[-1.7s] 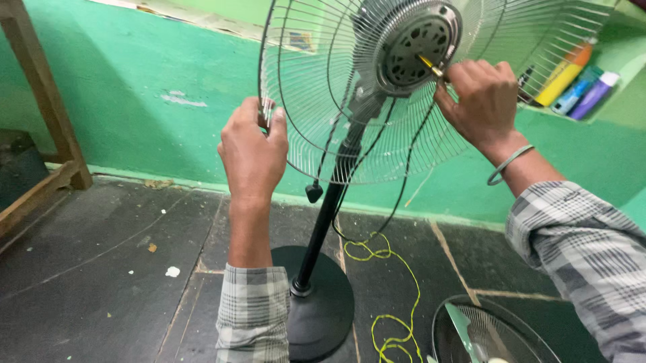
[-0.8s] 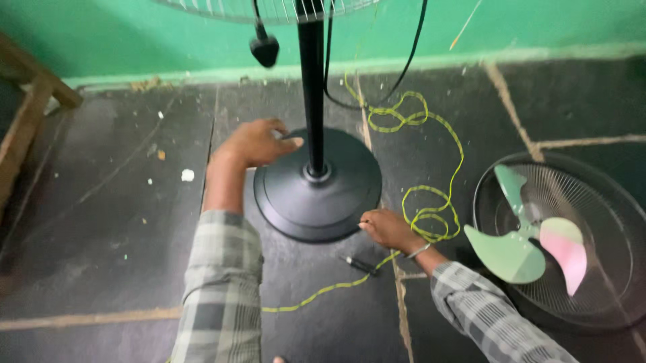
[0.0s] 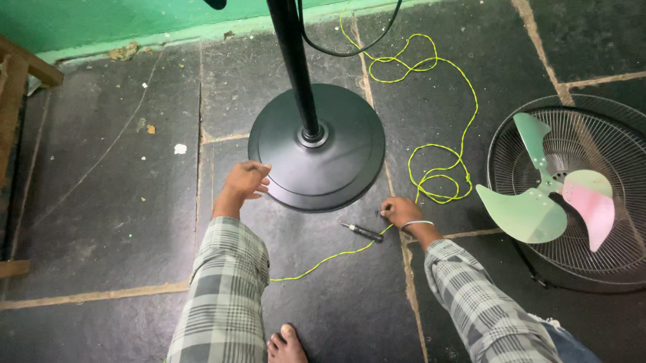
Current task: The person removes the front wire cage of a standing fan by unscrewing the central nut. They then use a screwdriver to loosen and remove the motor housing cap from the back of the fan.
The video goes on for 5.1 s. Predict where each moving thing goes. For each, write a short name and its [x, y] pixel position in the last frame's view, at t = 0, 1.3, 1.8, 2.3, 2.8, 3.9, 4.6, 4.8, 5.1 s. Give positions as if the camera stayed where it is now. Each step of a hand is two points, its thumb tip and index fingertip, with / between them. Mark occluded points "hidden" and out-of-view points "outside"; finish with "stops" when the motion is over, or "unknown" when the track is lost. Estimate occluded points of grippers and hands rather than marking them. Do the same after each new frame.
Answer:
left hand: [269, 167]/[267, 171] outside outside outside outside outside outside outside outside
right hand: [383, 214]/[384, 210] outside unknown

